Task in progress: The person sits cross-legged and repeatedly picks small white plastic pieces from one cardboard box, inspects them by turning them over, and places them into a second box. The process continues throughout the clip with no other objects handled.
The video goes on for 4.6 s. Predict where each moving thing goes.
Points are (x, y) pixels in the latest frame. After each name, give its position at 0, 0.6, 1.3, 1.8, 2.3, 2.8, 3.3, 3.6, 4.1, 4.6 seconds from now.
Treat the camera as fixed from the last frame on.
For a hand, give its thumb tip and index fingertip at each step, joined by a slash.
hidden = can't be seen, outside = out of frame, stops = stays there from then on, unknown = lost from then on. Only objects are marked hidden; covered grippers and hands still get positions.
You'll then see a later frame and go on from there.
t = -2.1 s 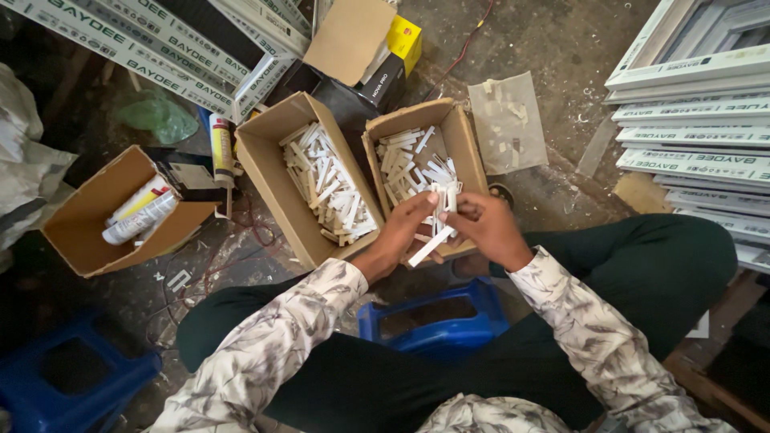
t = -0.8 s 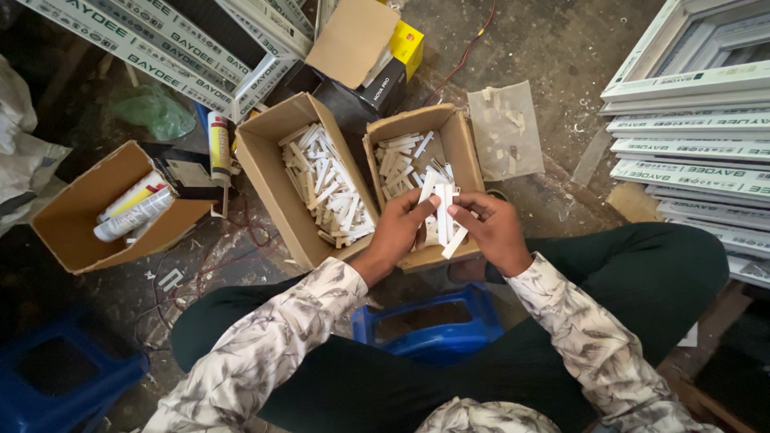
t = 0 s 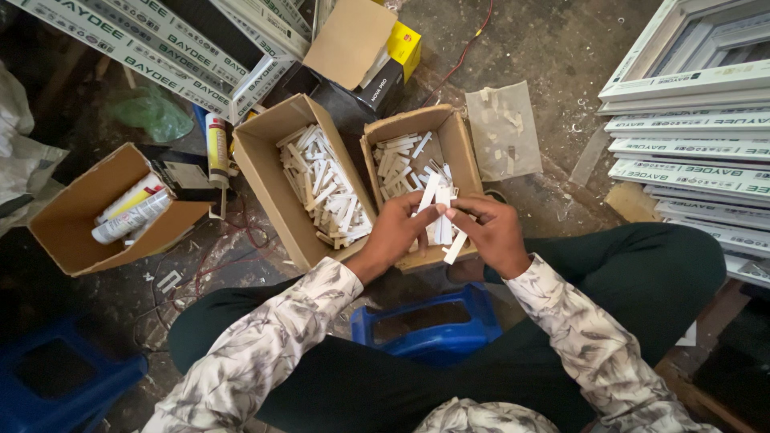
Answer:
bunch of white plastic pieces: (443, 213) (443, 212) (440, 218) (435, 223) (421, 204) (430, 198) (432, 200) (431, 205) (445, 202) (440, 217)
left hand: (441, 207)/(445, 212) (440, 213)/(448, 209) (441, 228)/(433, 214) (441, 205)/(449, 212) (407, 183)/(426, 185) (416, 187)/(427, 183) (430, 195)/(447, 195) (425, 198)/(437, 200) (352, 156)/(352, 172) (355, 154)/(353, 160)
right hand: (449, 214)/(448, 205) (453, 213)/(448, 205) (447, 223)/(445, 221) (444, 226)/(444, 224) (452, 215)/(453, 221) (441, 234)/(440, 197) (448, 225)/(451, 217) (447, 230)/(454, 226) (453, 212)/(442, 202) (443, 219)/(439, 213)

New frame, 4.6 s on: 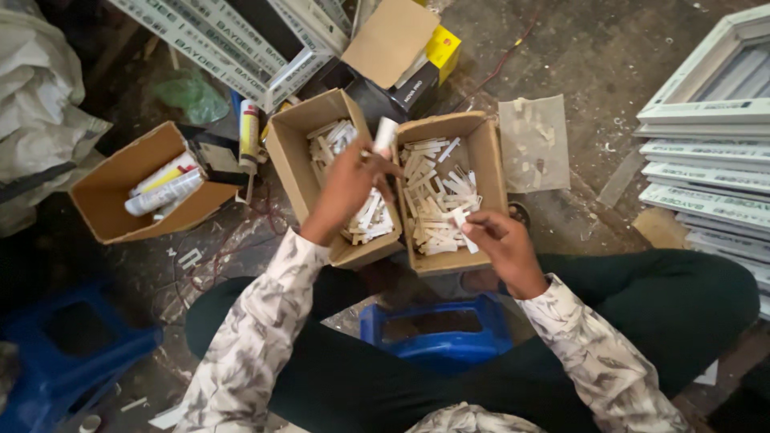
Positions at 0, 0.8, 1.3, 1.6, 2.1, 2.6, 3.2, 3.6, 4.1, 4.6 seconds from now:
bunch of white plastic pieces: (463, 225) (465, 223) (468, 226) (470, 224) (468, 225) (472, 224) (471, 233) (451, 214) hidden hidden
left hand: (385, 154)/(383, 160) (459, 222)/(468, 222) (461, 227)/(469, 220) (461, 221)/(474, 216) (461, 225)/(473, 212) (465, 254)/(473, 208) (452, 256)/(459, 243) (421, 235)/(416, 231) (348, 191)/(344, 185) (369, 186)/(382, 139)
right hand: (466, 227)/(462, 221) (474, 231)/(471, 224) (477, 229)/(474, 223) (482, 227)/(480, 220) (478, 230)/(476, 221) (473, 230)/(480, 223) (485, 224)/(476, 220) (486, 213)/(475, 212) (508, 189)/(504, 180) (435, 149)/(445, 156)

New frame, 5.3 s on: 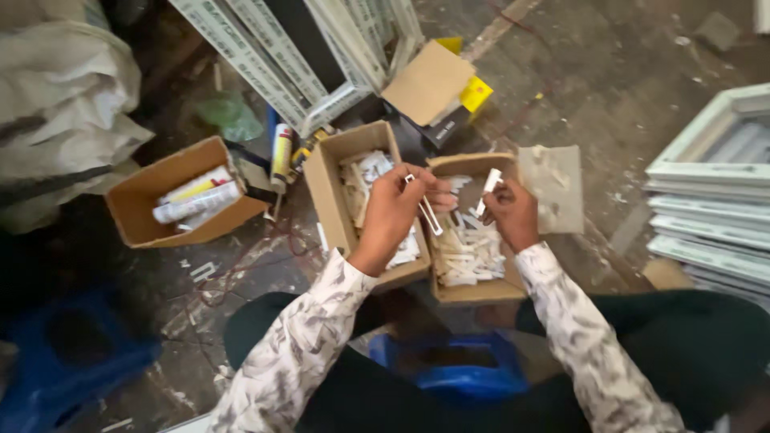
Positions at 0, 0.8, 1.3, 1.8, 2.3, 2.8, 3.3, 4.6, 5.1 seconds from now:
white plastic clip: (425, 207) (467, 237) (474, 245) (466, 228) (472, 244) (476, 241) (472, 246) (482, 237) (474, 239)
left hand: (423, 178)/(432, 182) (463, 218)/(476, 218) (467, 224)/(484, 231) (447, 196)/(468, 200) (469, 221)/(485, 213) (470, 214)/(475, 227) (460, 223)/(469, 233) (481, 241)/(482, 238) (473, 233)/(468, 244)
right hand: (483, 194)/(484, 191) (478, 264)/(482, 245) (478, 263)/(483, 242) (501, 242)/(480, 227) (487, 255)/(474, 247) (496, 249)/(475, 244) (497, 267)/(478, 241) (490, 263)/(492, 254) (484, 264)/(485, 255)

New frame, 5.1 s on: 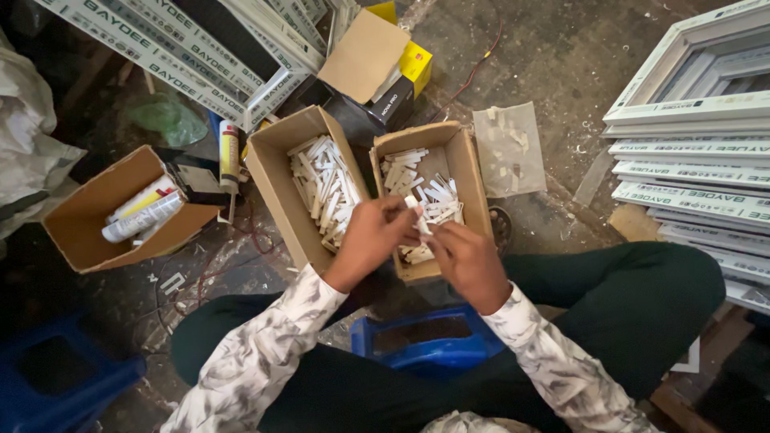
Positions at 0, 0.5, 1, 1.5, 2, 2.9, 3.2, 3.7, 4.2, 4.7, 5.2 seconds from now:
white plastic clip: (419, 216) (424, 220) (427, 222) (402, 245) hidden hidden hidden hidden hidden hidden hidden
small white plastic piece: hidden hidden hidden hidden hidden hidden hidden hidden (435, 173) (438, 231) (423, 214)
left hand: (417, 210)/(416, 221) (410, 197)/(418, 208) (410, 200)/(417, 205) (391, 217)/(390, 230) (335, 213)/(324, 215) (392, 317)/(388, 315) (398, 324)/(392, 319) (392, 313)/(382, 306) (384, 258)/(379, 255) (419, 219)/(424, 219) (407, 203)/(406, 207)
right hand: (430, 241)/(430, 231) (433, 240)/(435, 224) (443, 238)/(433, 224) (408, 259)/(401, 247) (380, 321)/(375, 309) (441, 222)/(437, 217) (396, 209)/(408, 196) (411, 188)/(411, 171) (422, 182)/(431, 176) (435, 237)/(438, 220) (440, 230)/(440, 219)

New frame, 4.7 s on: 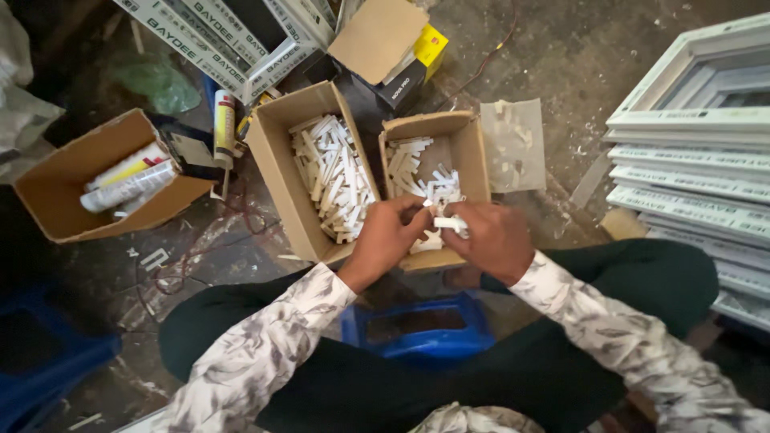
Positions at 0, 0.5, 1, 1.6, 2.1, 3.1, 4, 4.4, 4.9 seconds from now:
small white plastic piece: (448, 223) (434, 204) (433, 213) (450, 216) (445, 216) (448, 214) (349, 157) hidden hidden
left hand: (430, 210)/(433, 209) (418, 192)/(416, 196) (420, 198)/(414, 204) (436, 202)/(444, 216) (442, 214)/(450, 221) (428, 206)/(438, 204) (362, 165)/(343, 171) (348, 183)/(322, 182) (362, 196)/(338, 189)
right hand: (444, 228)/(450, 211) (451, 222)/(452, 210) (454, 244)/(448, 217) (461, 230)/(461, 211) (452, 232)/(450, 210) (462, 236)/(449, 206) (480, 199)/(479, 174) (461, 205)/(457, 191) (431, 227)/(416, 202)

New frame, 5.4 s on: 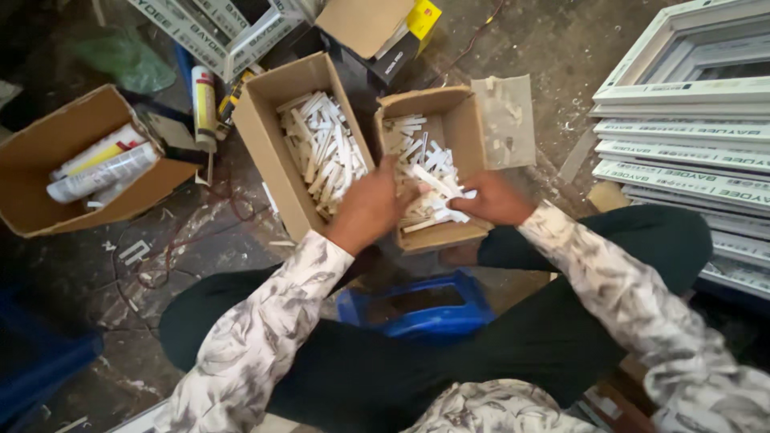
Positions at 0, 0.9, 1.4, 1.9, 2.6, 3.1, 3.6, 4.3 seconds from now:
bunch of white plastic strips: (440, 186) (436, 198) (427, 195) (443, 198) (442, 194) (437, 187) (447, 175) (441, 164)
left hand: (420, 186)/(390, 165) (430, 149)/(440, 174) (429, 152)/(441, 166) (450, 171)/(449, 152) (453, 169)/(447, 175) (445, 157)/(455, 160) (437, 166)/(431, 163) (428, 167)/(423, 165)
right hand: (447, 205)/(450, 200) (466, 187)/(440, 186) (477, 174)/(464, 162) (459, 189)/(464, 206) (459, 190)/(465, 198) (456, 195)/(453, 206) (460, 191)/(457, 187) (464, 173)/(461, 170)

